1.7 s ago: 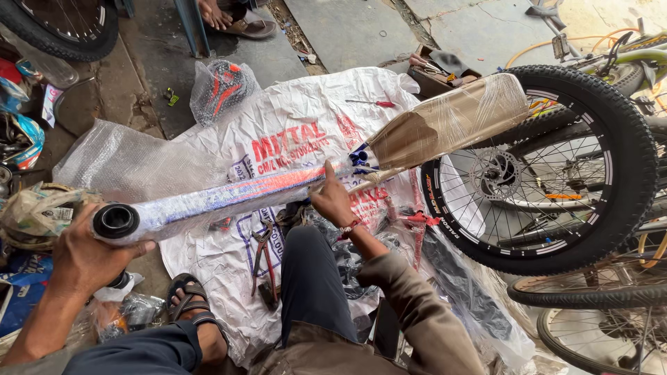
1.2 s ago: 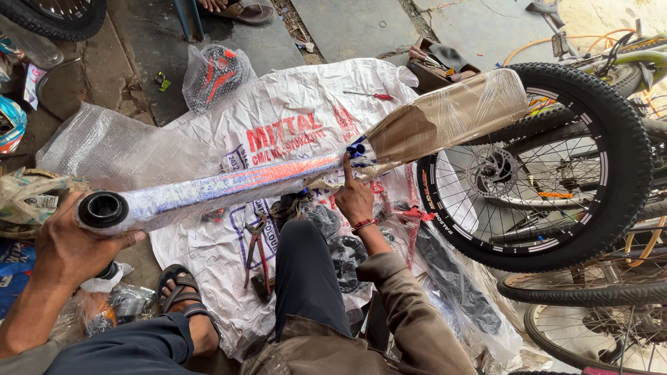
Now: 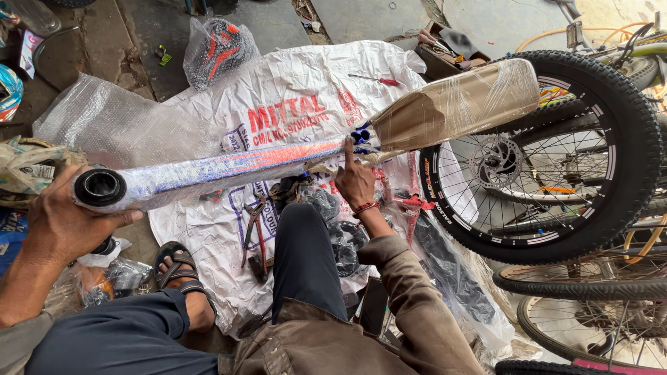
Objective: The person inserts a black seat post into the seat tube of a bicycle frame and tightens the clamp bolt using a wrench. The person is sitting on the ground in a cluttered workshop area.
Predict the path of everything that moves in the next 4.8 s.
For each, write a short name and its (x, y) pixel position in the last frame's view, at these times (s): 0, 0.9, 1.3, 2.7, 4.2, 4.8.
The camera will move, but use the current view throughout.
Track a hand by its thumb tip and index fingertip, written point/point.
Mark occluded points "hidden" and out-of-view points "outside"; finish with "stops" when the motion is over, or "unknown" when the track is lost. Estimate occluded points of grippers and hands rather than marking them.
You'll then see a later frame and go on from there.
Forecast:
bubble-wrapped bicycle frame: (294, 157) (294, 159) (292, 158) (294, 140) (303, 120) (302, 122)
clear plastic bag of orange reflectors and parts: (109, 282) (109, 282) (109, 282) (109, 282) (102, 280) (105, 267)
left hand: (138, 219)/(107, 187) (138, 221)/(107, 194) (137, 222)/(107, 193) (138, 194)/(103, 161) (112, 293)/(108, 297) (119, 271)/(80, 259)
right hand: (344, 168)/(354, 137) (345, 156)/(351, 139) (353, 144)/(355, 141) (329, 154)/(348, 119) (274, 134)/(296, 98) (275, 132)/(296, 97)

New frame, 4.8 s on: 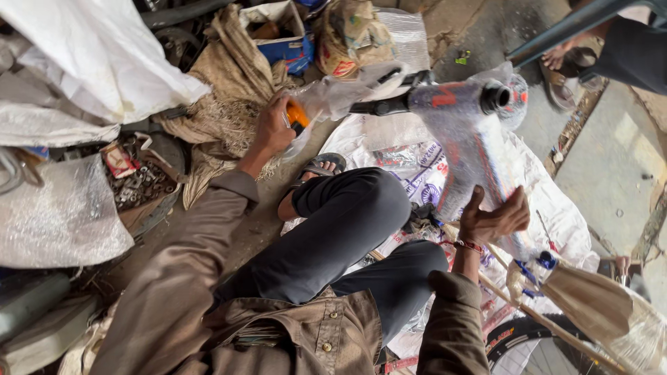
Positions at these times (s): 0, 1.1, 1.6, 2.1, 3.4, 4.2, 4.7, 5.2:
bubble-wrapped bicycle frame: (502, 203) (503, 218) (497, 224) (513, 215) (524, 218) (529, 221) stops
clear plastic bag of orange reflectors and parts: (299, 115) (349, 190) (352, 191) (349, 193) (346, 188) (341, 192) (349, 191) (335, 201)
left hand: (290, 124)/(290, 92) (334, 178)/(358, 168) (342, 185)/(359, 180) (342, 187)/(356, 176) (338, 180)/(351, 171) (332, 181)/(338, 183) (337, 190)/(361, 185) (334, 180)/(348, 182)
right hand: (480, 186)/(522, 187) (452, 181)/(491, 182) (448, 189)/(488, 190) (438, 165)/(490, 149) (426, 135)/(466, 119) (389, 176)/(411, 170) (342, 201)/(362, 190) (336, 221)/(348, 207)

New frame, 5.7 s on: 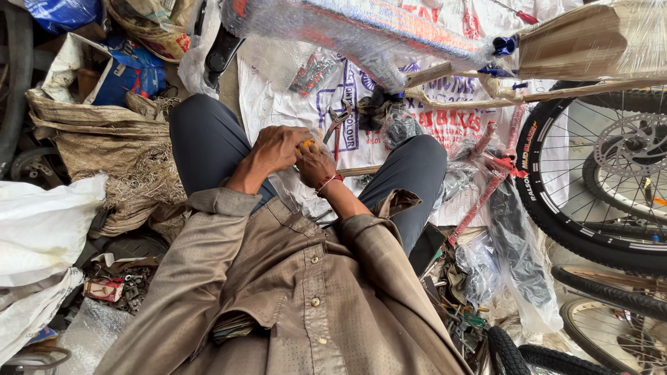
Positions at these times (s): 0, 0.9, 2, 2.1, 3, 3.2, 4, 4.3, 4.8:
clear plastic bag of orange reflectors and parts: (302, 154) (299, 164) (294, 157) (294, 157) (298, 167) (301, 166) (297, 164) (298, 163) (296, 169)
left hand: (292, 146)/(308, 133) (291, 157)/(310, 142) (286, 155)/(300, 146) (292, 149)/(308, 140) (280, 153)/(280, 157) (286, 151)/(303, 140) (285, 144)/(290, 140) (282, 155)/(292, 135) (271, 174)/(281, 158)
right hand: (295, 163)/(292, 143) (297, 160)/(299, 162) (276, 166)/(272, 164) (278, 170)/(275, 165) (325, 171)/(317, 162) (326, 169)/(327, 162) (316, 157)/(322, 162) (319, 158)/(324, 161) (318, 161)/(323, 167)

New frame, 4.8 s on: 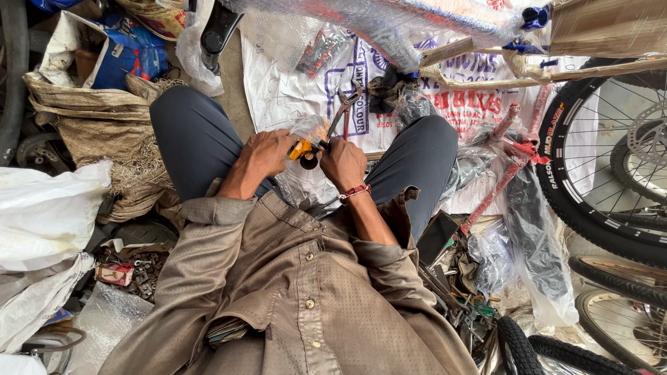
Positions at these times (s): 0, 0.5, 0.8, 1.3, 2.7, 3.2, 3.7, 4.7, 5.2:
black quick-release clamp bolt: (325, 147) (330, 138) (331, 141) (329, 138) (322, 136) (322, 132) (326, 135) (266, 156) (118, 201)
white woven sack: (49, 215) (49, 215) (49, 215) (49, 215) (49, 215) (49, 215) (49, 215) (15, 217) (39, 222)
left hand: (279, 158)/(289, 142) (284, 136)/(302, 109) (293, 140)/(302, 117) (302, 130)/(301, 123) (320, 123)/(317, 120) (314, 119)/(315, 113) (317, 122)/(320, 115) (133, 229)/(105, 216) (165, 224)/(147, 226)
right hand: (327, 146)/(331, 152) (329, 138)/(330, 140) (332, 146)/(333, 143) (331, 149)/(324, 131) (320, 146)/(321, 147) (323, 139)/(317, 142) (326, 141)/(320, 138) (240, 160)/(261, 173) (109, 211)/(115, 197)

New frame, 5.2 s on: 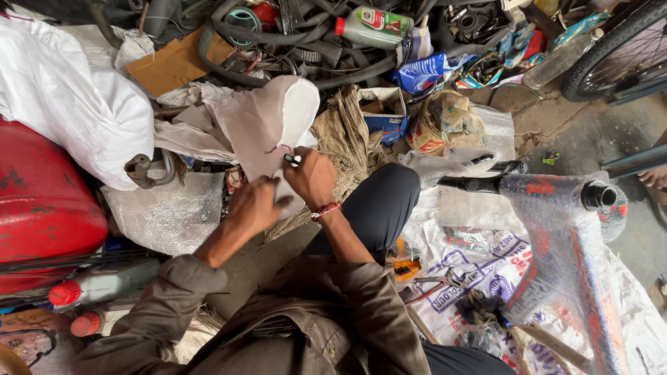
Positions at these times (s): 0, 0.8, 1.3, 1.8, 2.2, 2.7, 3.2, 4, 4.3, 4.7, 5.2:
black quick-release clamp bolt: (293, 159) (315, 174) (344, 168) (377, 233) (419, 310) (433, 342) (438, 342) (447, 345) (419, 327) (425, 323) (414, 317)
white woven sack: (266, 125) (267, 131) (268, 141) (243, 128) stops
black seat post: hidden hidden (276, 147) (371, 177) (453, 271) (473, 324) (471, 292) (442, 303) (455, 298) (454, 288) (435, 285)
left hand: (285, 195)/(276, 184) (285, 134)/(285, 130) (280, 154)/(277, 141) (391, 161)/(392, 153) (426, 305)/(448, 295) (481, 335)/(493, 333) (453, 309)/(457, 303) (432, 332)/(421, 315) (442, 325)/(444, 311) (442, 317)/(450, 311) (423, 308)/(430, 305)
right hand: (285, 158)/(293, 156) (310, 165)/(314, 171) (336, 153)/(333, 157) (361, 230)/(357, 226) (419, 304)/(393, 301) (438, 335)/(421, 318) (426, 337)/(449, 331) (442, 341)/(447, 331) (416, 319)/(445, 318) (417, 327)/(430, 306) (418, 318)/(409, 310)

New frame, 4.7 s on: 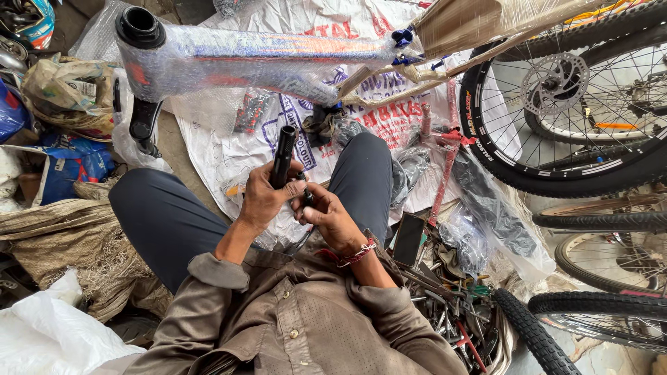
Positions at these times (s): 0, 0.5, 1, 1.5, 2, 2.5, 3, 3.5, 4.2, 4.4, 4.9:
black quick-release clamp bolt: (306, 200) (305, 201) (301, 206) (302, 206) (296, 199) (301, 198) (315, 202) (335, 195) (308, 193) (310, 194) (331, 178)
black seat post: (281, 161) (281, 172) (285, 177) (283, 180) (284, 180) (283, 174) (292, 159) (337, 148) (408, 3) (411, 16) (398, 33)
left hand: (304, 183)/(302, 171) (298, 191)/(299, 182) (302, 195)/(300, 183) (299, 195)/(299, 184) (298, 196)/(298, 185) (299, 192)/(297, 184) (309, 175)/(310, 163) (343, 166)/(338, 159) (414, 31)/(404, 9) (407, 44)/(398, 28) (393, 56)/(388, 48)
right hand: (305, 212)/(294, 189) (306, 198)/(300, 202) (299, 202)/(300, 203) (300, 203)/(296, 202) (300, 199)/(294, 196) (300, 202)/(304, 200) (312, 204)/(305, 201) (326, 188)/(321, 183) (304, 196)/(301, 189) (306, 195)/(302, 189) (335, 169)/(335, 164)

